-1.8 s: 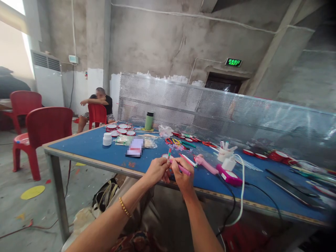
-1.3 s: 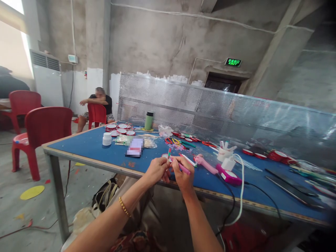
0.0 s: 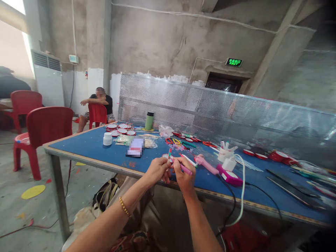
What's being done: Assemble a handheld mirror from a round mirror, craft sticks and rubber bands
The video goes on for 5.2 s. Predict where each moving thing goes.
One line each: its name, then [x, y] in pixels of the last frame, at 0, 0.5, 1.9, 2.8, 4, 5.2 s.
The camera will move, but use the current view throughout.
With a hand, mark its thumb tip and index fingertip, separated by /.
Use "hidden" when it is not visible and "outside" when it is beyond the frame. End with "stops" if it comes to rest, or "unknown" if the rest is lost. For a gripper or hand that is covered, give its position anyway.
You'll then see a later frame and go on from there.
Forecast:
pink marker: [183, 167] [183, 167] [182, 167] [182, 168] [184, 167] [194, 161]
left hand: [174, 162]/[170, 169] [174, 161]/[171, 169] [173, 161]/[170, 169] [173, 162]/[170, 170] [174, 162]/[171, 169] [174, 156]/[174, 163]
right hand: [176, 160]/[173, 163] [176, 160]/[172, 161] [175, 160]/[171, 162] [175, 161]/[172, 164] [177, 159]/[174, 162] [185, 153]/[183, 152]

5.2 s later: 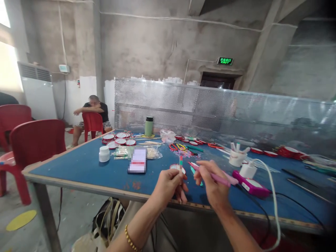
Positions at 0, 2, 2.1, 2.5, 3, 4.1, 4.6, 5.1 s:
pink marker: [213, 176] hidden hidden hidden hidden hidden hidden [192, 166]
white marker with green end: [202, 171] [202, 171] [202, 171] [202, 171] [202, 171] [200, 173] [196, 160] [201, 177]
left hand: [187, 172]/[187, 180] [181, 179]/[181, 187] [182, 179]/[181, 188] [182, 180]/[181, 188] [182, 179]/[181, 186] [183, 178]/[181, 186] [182, 177]/[180, 185] [182, 176]/[181, 182]

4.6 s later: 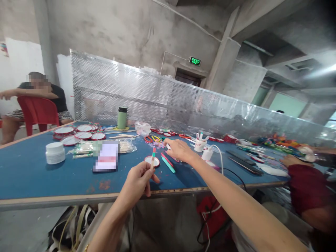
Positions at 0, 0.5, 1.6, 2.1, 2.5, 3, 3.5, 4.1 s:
white marker with green end: [170, 148] [174, 164] [165, 177] [180, 167] [179, 165] [176, 164] [173, 164] [172, 156]
right hand: [170, 151]/[165, 146] [176, 159]/[172, 158] [163, 174]/[161, 171] [183, 162]/[179, 161] [177, 160]/[176, 154] [174, 160]/[174, 152] [171, 160]/[171, 151] [175, 157]/[171, 150]

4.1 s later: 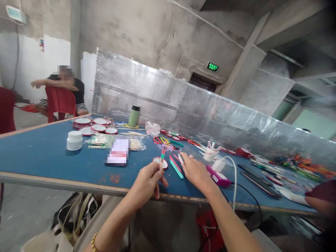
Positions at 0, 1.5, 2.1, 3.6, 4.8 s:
white marker with green end: [182, 161] hidden hidden hidden [182, 169]
teal marker: [176, 169] [195, 168] [183, 179] [181, 178] [191, 165]
right hand: [184, 162]/[180, 155] [182, 161]/[181, 162] [170, 167]/[167, 170] [168, 166]/[166, 172] [186, 159]/[180, 159]

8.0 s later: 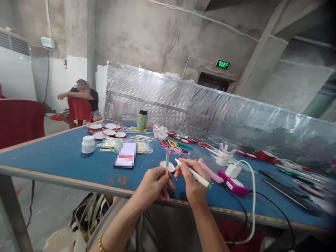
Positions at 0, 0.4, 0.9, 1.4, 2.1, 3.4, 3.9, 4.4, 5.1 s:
white marker with green end: [194, 174] [189, 182] stops
right hand: [183, 165]/[179, 162] [177, 171]/[175, 171] [175, 171]/[173, 175] stops

